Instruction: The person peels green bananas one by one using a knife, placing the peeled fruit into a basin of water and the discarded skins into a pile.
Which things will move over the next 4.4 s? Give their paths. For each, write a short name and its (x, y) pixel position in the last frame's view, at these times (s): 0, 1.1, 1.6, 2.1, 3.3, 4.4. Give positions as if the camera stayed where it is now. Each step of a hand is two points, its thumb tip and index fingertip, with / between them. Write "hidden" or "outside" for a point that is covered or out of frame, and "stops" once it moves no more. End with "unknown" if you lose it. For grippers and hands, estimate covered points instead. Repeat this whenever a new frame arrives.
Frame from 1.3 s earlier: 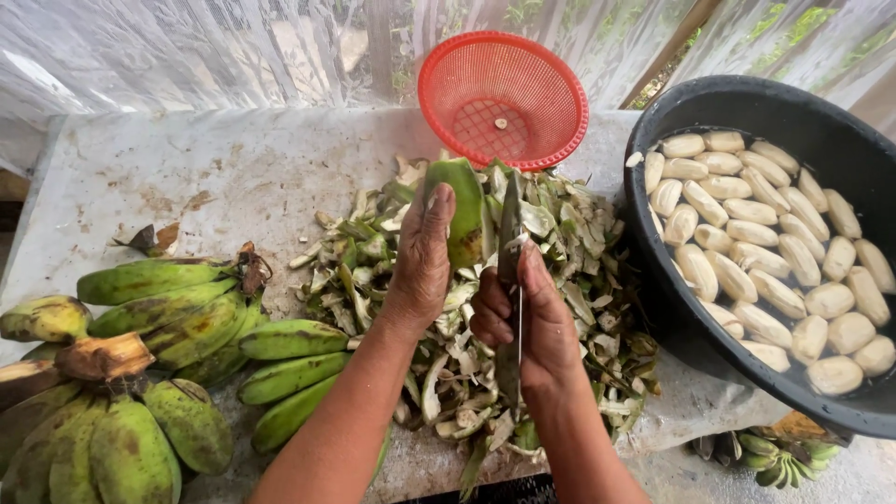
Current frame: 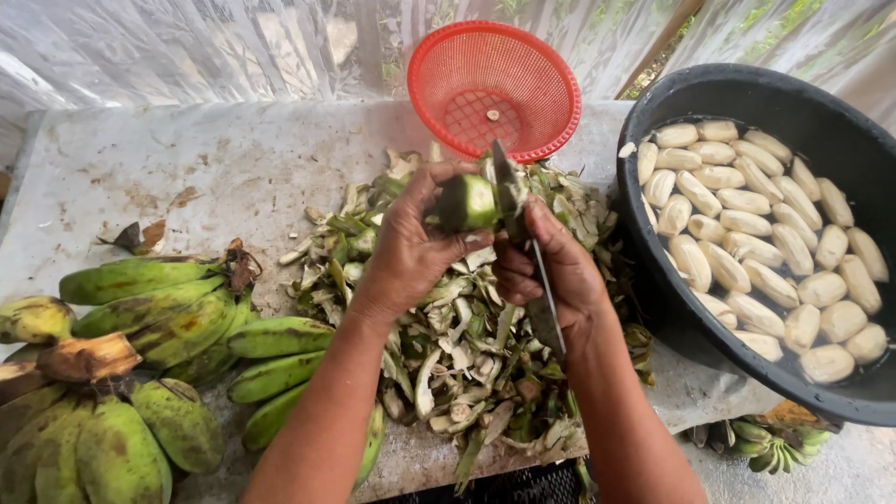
partly peeled green banana: (465, 203) (484, 199) (418, 177) (452, 196) (458, 198) (481, 210)
steel kitchen knife: (532, 252) (531, 268) (557, 285) (475, 270) (573, 249) (538, 258)
left hand: (497, 236)/(480, 178) (504, 236)/(492, 168) (379, 161)/(413, 137) (428, 178)/(461, 157) (454, 201)/(456, 151) (508, 242)/(488, 186)
right hand: (541, 207)/(511, 224) (543, 220)/(519, 239) (570, 241)/(541, 254) (463, 295)/(488, 215) (587, 208)/(564, 233) (547, 211)/(524, 215)

